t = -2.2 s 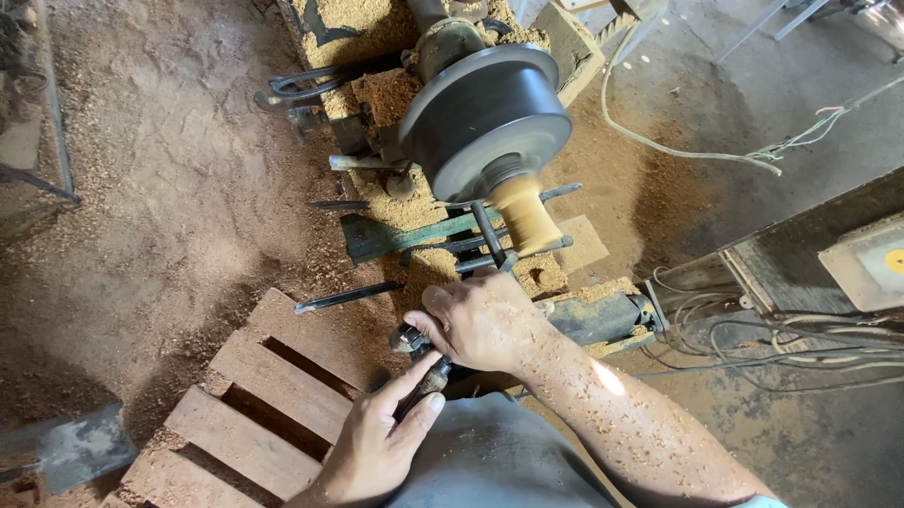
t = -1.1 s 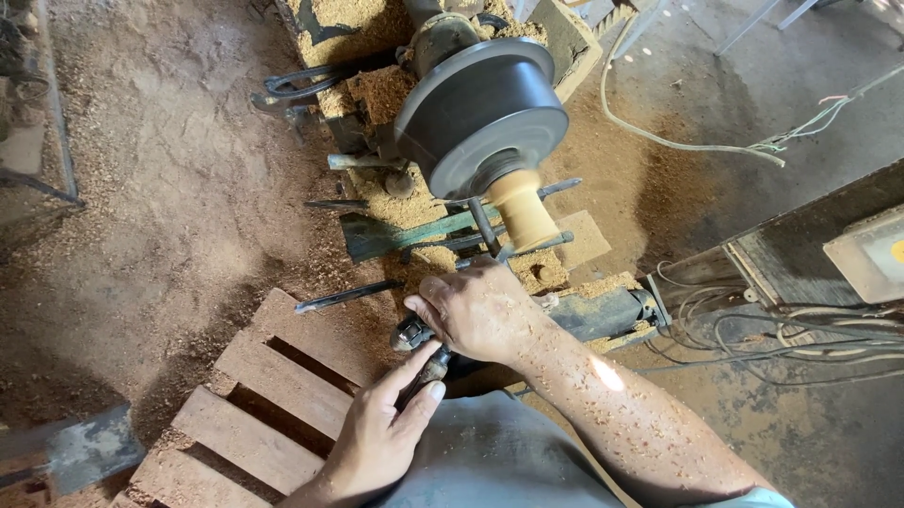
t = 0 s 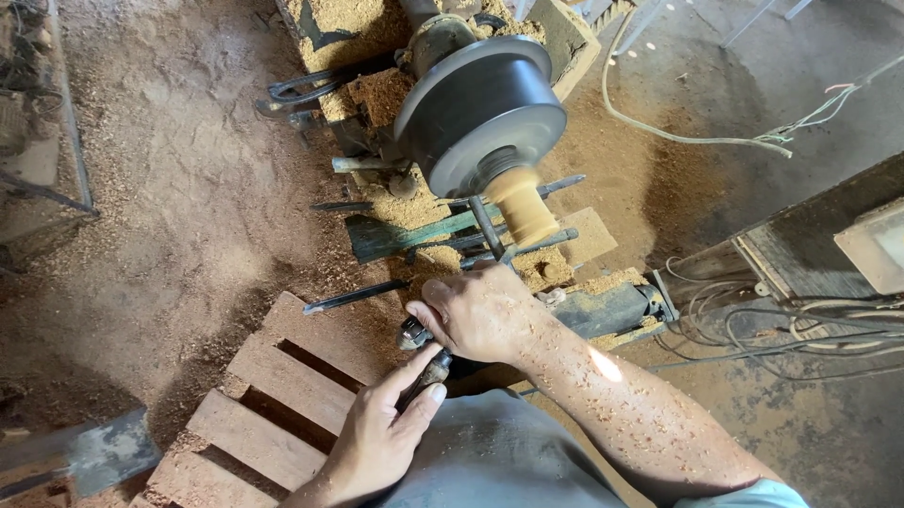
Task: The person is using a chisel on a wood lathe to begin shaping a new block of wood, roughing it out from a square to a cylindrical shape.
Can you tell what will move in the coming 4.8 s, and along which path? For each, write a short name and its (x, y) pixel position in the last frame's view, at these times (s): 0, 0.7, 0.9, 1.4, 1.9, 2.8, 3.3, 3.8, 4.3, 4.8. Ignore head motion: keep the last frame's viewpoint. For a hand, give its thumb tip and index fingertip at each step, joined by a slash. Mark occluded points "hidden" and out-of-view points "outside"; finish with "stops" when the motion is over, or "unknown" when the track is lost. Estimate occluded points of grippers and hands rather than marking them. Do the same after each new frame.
left hand: (438, 391)/(439, 345) (440, 386)/(439, 340) (440, 386)/(438, 339) (442, 380)/(441, 333) (442, 372)/(438, 332) (438, 374)/(433, 329) (440, 402)/(439, 352) stops
right hand: (410, 304)/(450, 312) (407, 297)/(446, 309) (406, 298)/(443, 308) (404, 294)/(438, 301) (401, 290)/(432, 293) (394, 295)/(436, 305) (404, 326)/(437, 324) (410, 315)/(447, 319) stops

